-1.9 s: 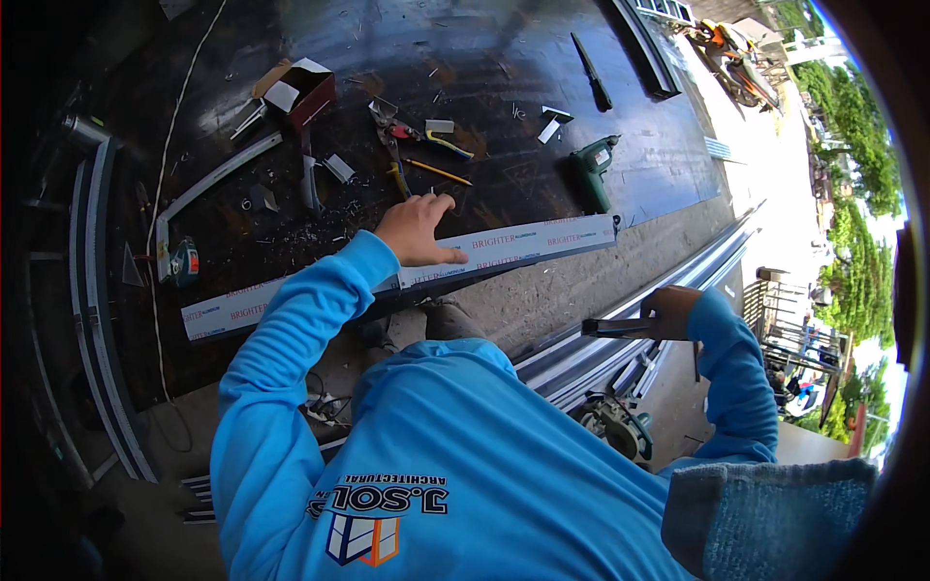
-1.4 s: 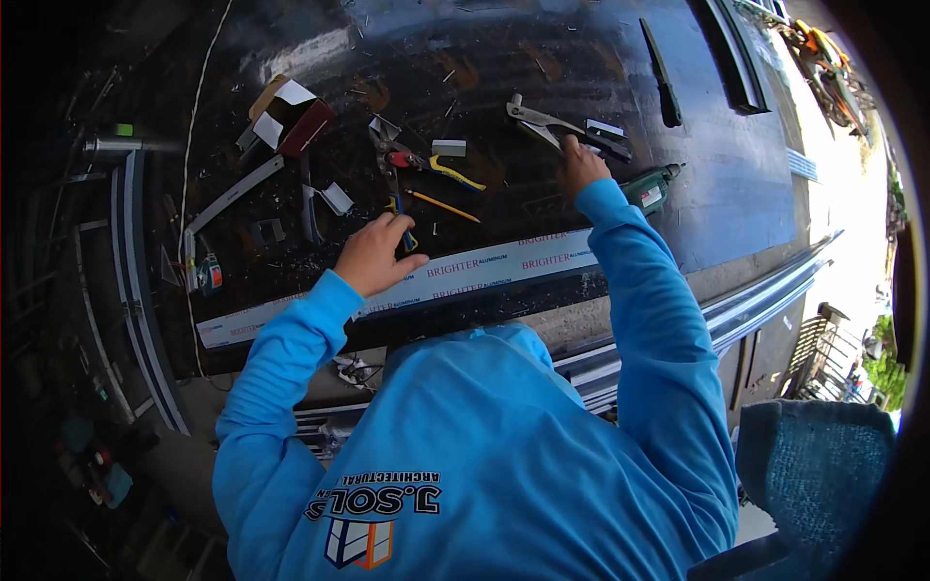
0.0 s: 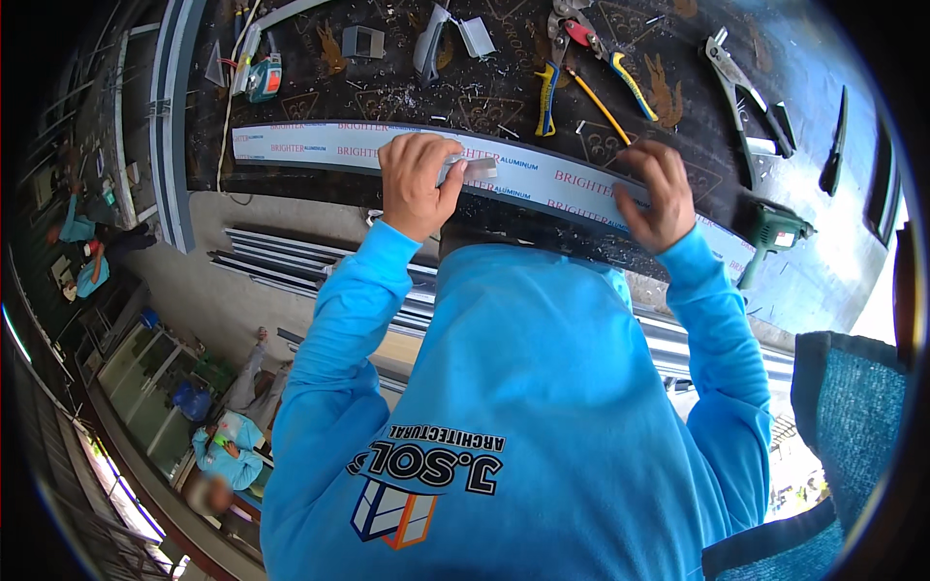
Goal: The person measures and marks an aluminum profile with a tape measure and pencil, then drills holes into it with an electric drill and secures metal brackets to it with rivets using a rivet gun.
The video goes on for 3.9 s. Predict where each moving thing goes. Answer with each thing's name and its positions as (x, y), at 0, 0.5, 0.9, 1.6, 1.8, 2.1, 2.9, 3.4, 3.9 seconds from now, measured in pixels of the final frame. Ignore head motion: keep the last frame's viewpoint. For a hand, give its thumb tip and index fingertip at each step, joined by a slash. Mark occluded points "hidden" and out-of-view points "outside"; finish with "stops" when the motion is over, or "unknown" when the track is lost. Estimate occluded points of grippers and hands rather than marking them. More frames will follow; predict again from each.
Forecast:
short rectangular aluminum tube offcut: (477, 170) (478, 167) (474, 159) (431, 135) (467, 150) (462, 159) (469, 165) stops
small aluminum angle bracket: hidden hidden hidden (510, 171) (515, 169) (532, 180) (478, 164) stops
left hand: (463, 164)/(457, 147) (452, 180)/(501, 154) (471, 180)/(477, 136) (452, 156)/(420, 120) (489, 197)/(438, 135) (450, 205)/(457, 111) (456, 189)/(482, 132) (464, 188)/(486, 154) (459, 188)/(480, 153)
right hand: (625, 189)/(627, 158) (593, 225)/(598, 183) (503, 207)/(506, 173) (509, 189)/(516, 164) (517, 186)/(521, 161) (530, 194)/(537, 176) (486, 179)/(504, 143) (651, 231)/(682, 216) (753, 214)/(797, 245)

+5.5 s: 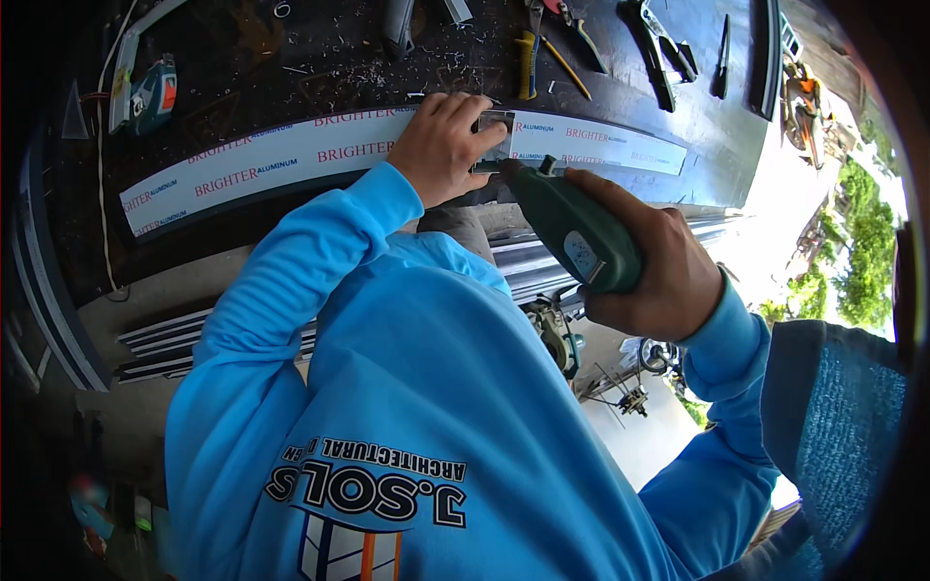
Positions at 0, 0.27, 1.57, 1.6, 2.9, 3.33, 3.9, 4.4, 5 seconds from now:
hand rivet gun: (657, 51) (657, 51) (657, 51) (657, 51) (664, 40) (656, 34) (788, 90) (715, 131) (692, 164)
green electric drill: (577, 229) (576, 230) (563, 228) (570, 221) (712, 157) stops
short rectangular aluminum tube offcut: (494, 141) (496, 141) (474, 147) (477, 146) (491, 145) (491, 145) (491, 145) hidden hidden
small aluminum angle bracket: hidden hidden (482, 136) (484, 135) (509, 145) stops
blind rivet: hidden hidden hidden hidden hidden hidden hidden (740, 83) (689, 150)
left hand: (482, 169)/(502, 129) (481, 175)/(502, 134) (449, 185)/(492, 149) (449, 183)/(495, 149) outside outside outside (736, 91)/(736, 75) (706, 139)/(704, 132)
right hand: (600, 292)/(578, 176) (601, 295)/(577, 177) (591, 283)/(578, 167) (601, 274)/(587, 156) (654, 69)/(665, 49) (643, 49)/(647, 33) (772, 98)/(770, 94) (715, 140)/(697, 119) (690, 189)/(673, 145)

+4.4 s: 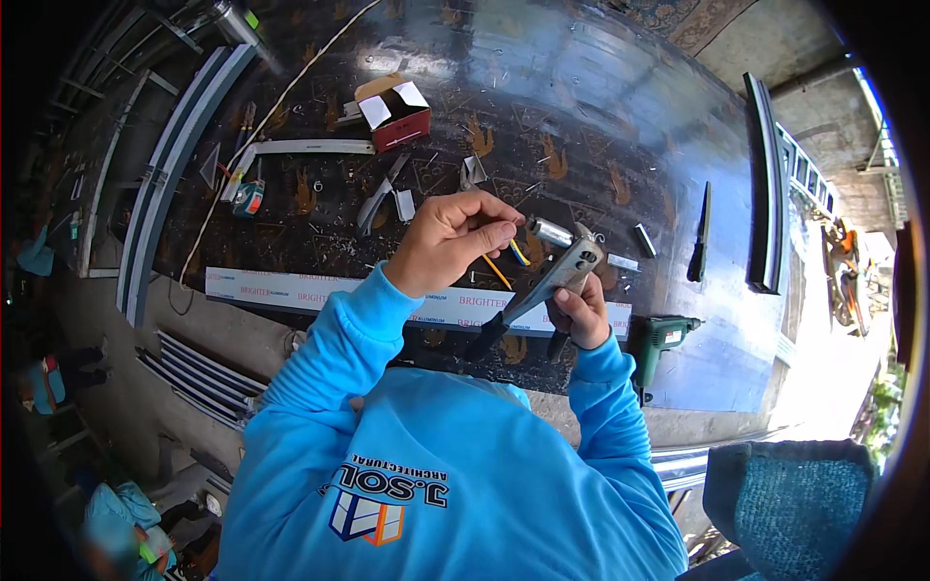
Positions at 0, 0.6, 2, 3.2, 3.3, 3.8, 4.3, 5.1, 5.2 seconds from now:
hand rivet gun: (549, 283) (512, 303) (458, 346) (442, 326) (441, 322) (569, 375) (543, 232) stops
green electric drill: (661, 343) (661, 343) (661, 343) (661, 343) (661, 343) (661, 343) (676, 356) (701, 378) (656, 390)
small aluminum angle bracket: (645, 240) (645, 240) (645, 240) (645, 240) (645, 240) (645, 240) (626, 234) (611, 233) (611, 233)
blind rivet: (520, 221) (438, 285) hidden hidden hidden hidden hidden hidden hidden
left hand: (508, 229)/(518, 215) (442, 271)/(456, 269) (421, 350)/(388, 301) (490, 395)/(491, 381) (482, 401)/(482, 379) (406, 306)/(400, 250) (391, 324)/(396, 274) (393, 326)/(397, 279) (396, 329)/(401, 281)
right hand: (560, 294)/(548, 280) (503, 338)/(498, 302) (423, 338)/(455, 321) (425, 339)/(443, 312) (420, 345)/(425, 322) (610, 381)/(604, 366) (622, 241)/(638, 227) (671, 392)/(697, 374) (624, 433)/(665, 382)

